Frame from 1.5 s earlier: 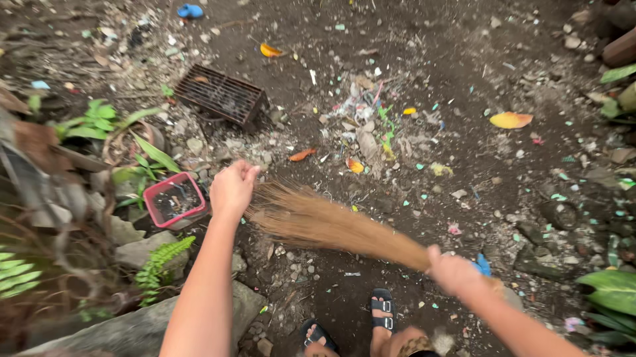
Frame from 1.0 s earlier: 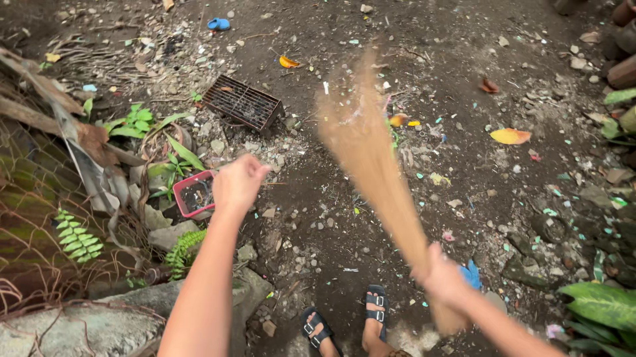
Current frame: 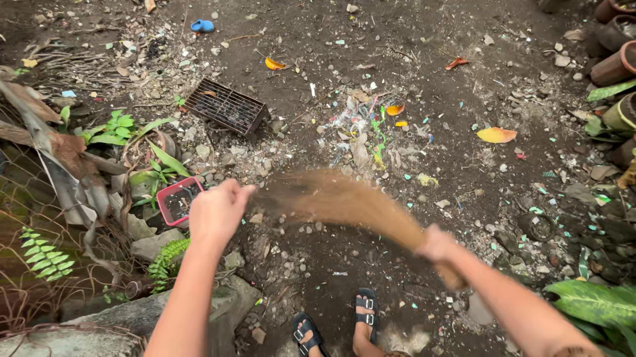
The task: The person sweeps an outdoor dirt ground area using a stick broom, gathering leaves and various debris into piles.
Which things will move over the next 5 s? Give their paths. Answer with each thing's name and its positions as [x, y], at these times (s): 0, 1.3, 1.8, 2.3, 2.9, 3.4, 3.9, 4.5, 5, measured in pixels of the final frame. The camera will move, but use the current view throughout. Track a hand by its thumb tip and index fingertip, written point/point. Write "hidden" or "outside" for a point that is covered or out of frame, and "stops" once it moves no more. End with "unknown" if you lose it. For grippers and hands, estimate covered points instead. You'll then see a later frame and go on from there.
stick broom: [373, 213] [393, 312] [462, 249] [428, 229] [422, 227] [386, 220] [432, 148] [437, 132] [417, 150]
left hand: [250, 190]/[236, 199] [332, 220]/[333, 215] [322, 254]/[321, 249] [317, 262]/[304, 258] [317, 272]/[295, 279] [316, 212]/[297, 222] [255, 187]/[250, 165] [259, 165]/[252, 158] [302, 129]/[289, 133]
right hand: [414, 254]/[429, 240] outside/[492, 355] [479, 318]/[496, 304] [459, 270]/[469, 257] [477, 271]/[486, 259] [418, 279]/[431, 270] [433, 200]/[449, 192] [443, 167]/[461, 159] [491, 167]/[493, 161]

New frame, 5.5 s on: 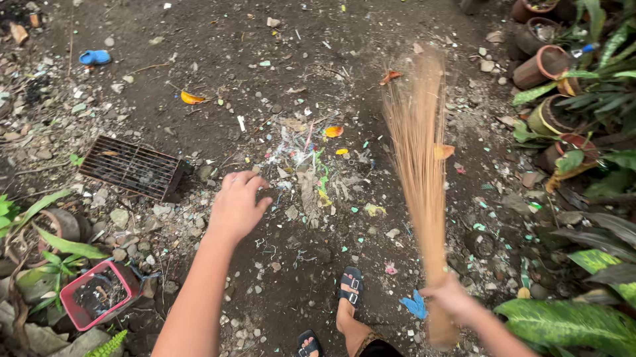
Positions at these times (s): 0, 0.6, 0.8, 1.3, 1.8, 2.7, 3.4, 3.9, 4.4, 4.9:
stick broom: [427, 198] [363, 188] [434, 252] [343, 241] [400, 298] [510, 264] [609, 257] [535, 224] [551, 245] [525, 203]
left hand: [269, 202]/[262, 187] [258, 212]/[255, 193] [254, 217]/[251, 191] [261, 235]/[258, 203] [334, 258]/[339, 227] [414, 193]/[420, 163] [438, 145]/[440, 121] [489, 127]/[498, 105] [475, 132]/[483, 111] [454, 132]/[460, 111]
right hand: [421, 290]/[435, 278] [369, 288]/[393, 245] [373, 321]/[413, 303] [352, 347]/[366, 293] [383, 353]/[401, 320] [463, 300]/[481, 292] [606, 343]/[635, 307] [535, 288]/[546, 253] [514, 310]/[551, 285] [541, 311]/[559, 262]

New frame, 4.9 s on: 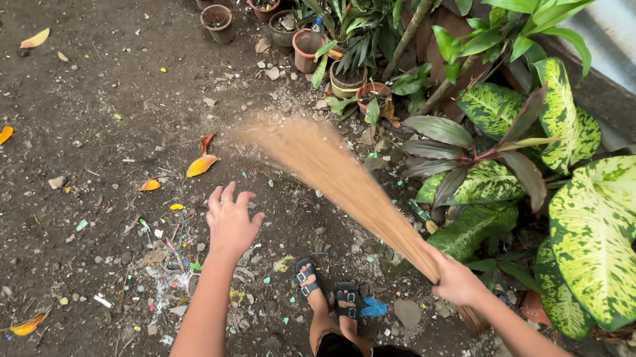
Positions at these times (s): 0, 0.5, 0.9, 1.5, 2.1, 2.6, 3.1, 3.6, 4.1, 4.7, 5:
stick broom: [368, 206] [362, 214] [365, 221] [345, 228] [323, 204] [235, 219] [288, 195] [194, 158] [165, 127] [198, 298] [206, 213]
left hand: [261, 218]/[251, 196] [263, 222]/[254, 202] [269, 233]/[258, 212] [209, 262]/[188, 242] [157, 279]/[133, 262] [143, 260]/[116, 237] [153, 188]/[88, 162] [93, 149]/[81, 156] [97, 173]/[25, 151] outside [33, 340]/[13, 349]
right hand: [436, 291]/[420, 237] [421, 288]/[405, 237] [368, 274]/[381, 233] [336, 283]/[351, 246] [354, 282]/[359, 237] [295, 267]/[286, 228] [278, 221]/[285, 222] [247, 184]/[236, 170] [216, 133]/[201, 144] [240, 270]/[235, 265] [243, 197]/[241, 193]

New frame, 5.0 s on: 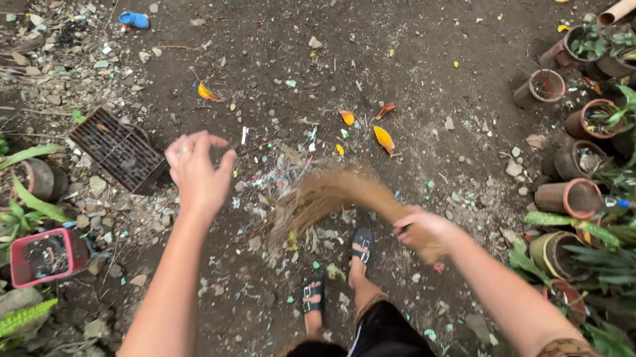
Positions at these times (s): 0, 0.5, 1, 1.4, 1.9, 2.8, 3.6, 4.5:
stick broom: [363, 193] [351, 212] [392, 160] [278, 268] [393, 144] [339, 102] [335, 95] [227, 159]
small orange leaf: [347, 117] [454, 63] [459, 56] stops
tiny yellow leaf: [340, 150] [402, 56] [414, 46] stops
left hand: [233, 156]/[223, 146] [270, 150]/[259, 134] [250, 164]/[241, 148] [258, 158]/[249, 140] [217, 174]/[205, 158] [153, 113]/[140, 99] [153, 117]/[143, 103] [118, 112]/[104, 97]
right hand: [397, 225]/[395, 215] [384, 298]/[385, 256] [400, 203]/[407, 179] [329, 329]/[318, 294] [403, 180]/[400, 167] [337, 156]/[354, 135] [334, 172]/[353, 144] [264, 179]/[262, 171]

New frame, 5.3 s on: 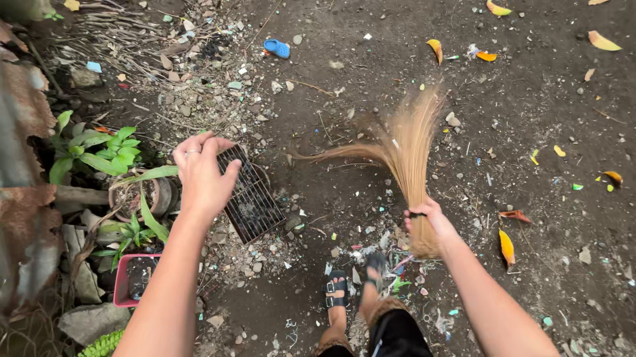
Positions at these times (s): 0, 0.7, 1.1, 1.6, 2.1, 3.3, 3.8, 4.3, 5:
stick broom: [409, 174] [418, 130] [312, 126] [409, 74] [383, 27] [406, 118] [350, 92] [391, 69] [318, 96]
left hand: [238, 165]/[227, 148] [238, 113]/[228, 97] [224, 72]/[213, 55] [220, 40]/[209, 23] [206, 13]/outside [319, 10]/outside outside [242, 11]/outside outside
right hand: [409, 209]/[410, 198] [417, 165]/[417, 165] [330, 185]/[336, 167] [400, 120]/[416, 108] [380, 89]/[391, 77] [431, 161]/[423, 150] [362, 158]/[368, 139] [391, 104]/[389, 112] [338, 122]/[335, 131]

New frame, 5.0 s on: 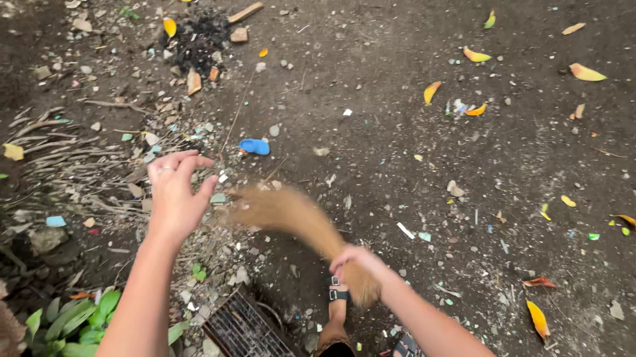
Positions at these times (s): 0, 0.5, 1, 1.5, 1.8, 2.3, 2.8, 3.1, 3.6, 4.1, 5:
stick broom: [308, 228] [318, 209] [413, 143] [245, 187] [288, 155] [290, 161] [275, 184] [245, 252] [268, 233] [398, 205] [413, 180]
left hand: [214, 182]/[209, 165] [185, 195]/[177, 181] [133, 195]/[115, 179] [139, 205]/[119, 188] [133, 209]/[116, 192] [123, 208]/[103, 190] [111, 227]/[88, 212] [107, 246]/[83, 233] [157, 262]/[143, 247] [197, 219]/[186, 202] [225, 188]/[218, 170]
right hand: [336, 261]/[333, 263] [340, 284]/[343, 257] [405, 181]/[406, 178] [280, 220]/[276, 202] [284, 199]/[299, 175] [304, 182]/[304, 190] [301, 242]/[303, 208] [310, 261]/[298, 247] [319, 276]/[308, 254] [417, 236]/[409, 235] [409, 279]/[427, 246]

